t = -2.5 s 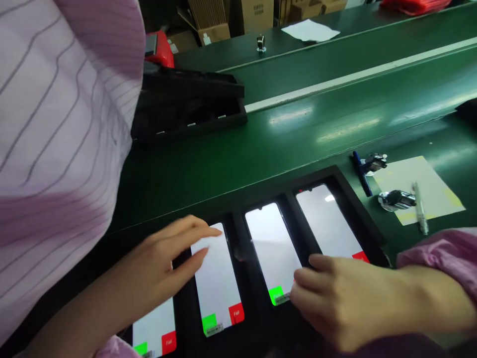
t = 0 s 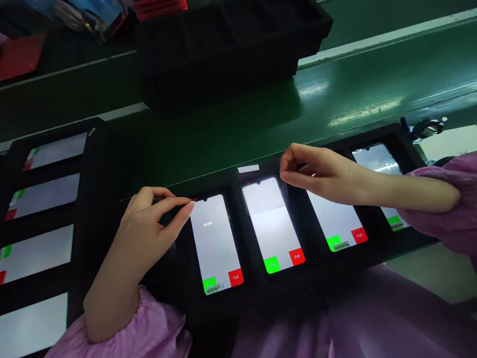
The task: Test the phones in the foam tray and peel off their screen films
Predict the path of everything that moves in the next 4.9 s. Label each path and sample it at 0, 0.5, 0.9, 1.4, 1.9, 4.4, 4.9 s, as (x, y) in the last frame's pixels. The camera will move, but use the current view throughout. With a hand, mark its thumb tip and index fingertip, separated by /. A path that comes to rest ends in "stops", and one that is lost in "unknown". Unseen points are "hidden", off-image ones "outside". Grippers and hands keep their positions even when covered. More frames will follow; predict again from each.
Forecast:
clear screen film with label: (262, 191) (271, 226) stops
clear screen film with label: (217, 244) (217, 244) (217, 244) (217, 244) (197, 205) (216, 247) (216, 247)
left hand: (189, 204)/(189, 206) (194, 332)/(204, 352) (117, 283)/(120, 300) (159, 216)/(172, 210) (177, 212)/(188, 203) (241, 245)/(245, 219) (190, 267)/(188, 239)
right hand: (280, 176)/(285, 178) (286, 278)/(292, 279) unknown

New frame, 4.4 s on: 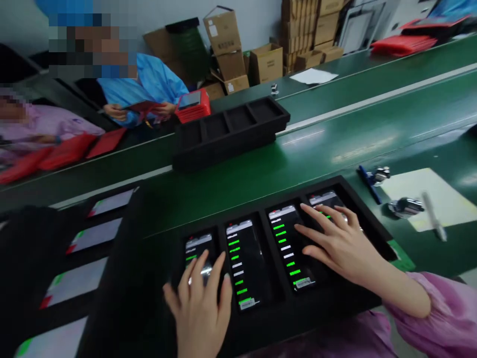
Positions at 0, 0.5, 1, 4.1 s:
left hand: (220, 282)/(224, 256) (178, 301)/(180, 274) (151, 304)/(161, 281) (228, 241)/(231, 234)
right hand: (305, 241)/(298, 227) (376, 231)/(356, 227) (355, 240)/(340, 227) (330, 203)/(321, 201)

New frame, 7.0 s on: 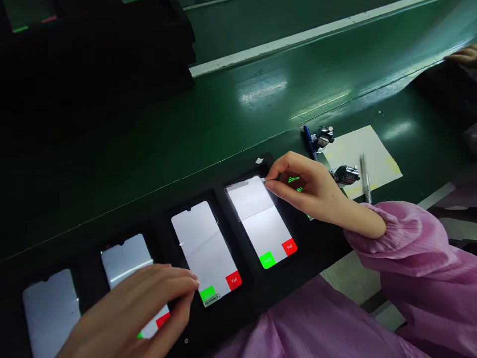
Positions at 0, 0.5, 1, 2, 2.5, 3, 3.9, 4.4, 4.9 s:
clear plastic sheet: hidden hidden (172, 319) hidden hidden outside hidden hidden outside
clear screen film with label: (252, 202) (262, 223) (258, 217) stops
clear screen film with label: (206, 253) (206, 253) (206, 253) (184, 221) (195, 251) (203, 258) stops
clear screen film with label: (130, 268) (130, 268) (130, 268) (130, 268) (130, 268) (130, 268) (115, 247) (111, 279) (143, 291)
right hand: (269, 184)/(271, 185) (273, 222)/(272, 222) (237, 342)/(237, 338) (187, 207)/(196, 206) (202, 266)/(204, 261) outside (99, 238)/(113, 235) (96, 287)/(103, 286) outside

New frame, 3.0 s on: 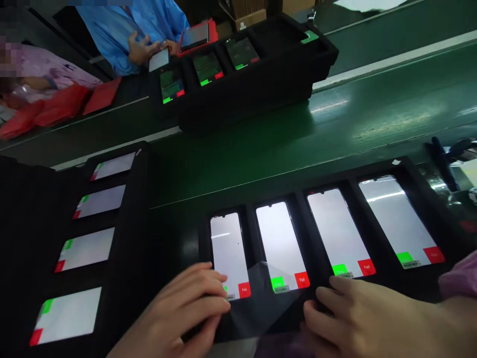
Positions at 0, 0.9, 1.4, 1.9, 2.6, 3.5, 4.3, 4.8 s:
clear plastic sheet: (257, 296) hidden hidden (191, 308) hidden hidden hidden hidden
clear screen film with label: (282, 248) (274, 203) (273, 225) (281, 245) stops
clear screen film with label: (230, 256) (230, 256) (230, 256) (230, 256) (227, 250) (217, 223) (224, 261) (233, 255)
left hand: (210, 292)/(224, 303) (212, 222)/(214, 217) unknown
right hand: (317, 340)/(315, 330) (288, 191)/(292, 191) (288, 222)/(291, 223) (264, 343)/(258, 338) (236, 261)/(232, 271) (223, 213)/(231, 213) (244, 285)/(243, 281) (351, 305)/(339, 277)

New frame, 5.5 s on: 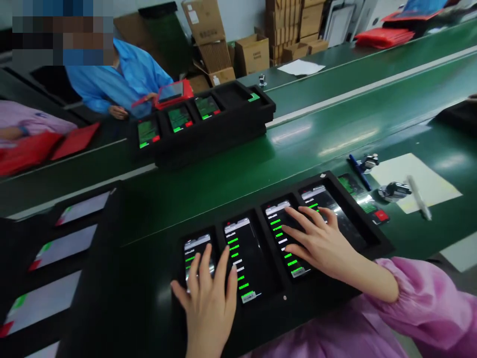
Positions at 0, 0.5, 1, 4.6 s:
left hand: (227, 272)/(227, 247) (185, 298)/(184, 275) (155, 310)/(138, 295) (147, 226)/(138, 209)
right hand: (285, 243)/(281, 230) (337, 216)/(323, 208) (365, 217)/(347, 210) (331, 189)/(317, 178)

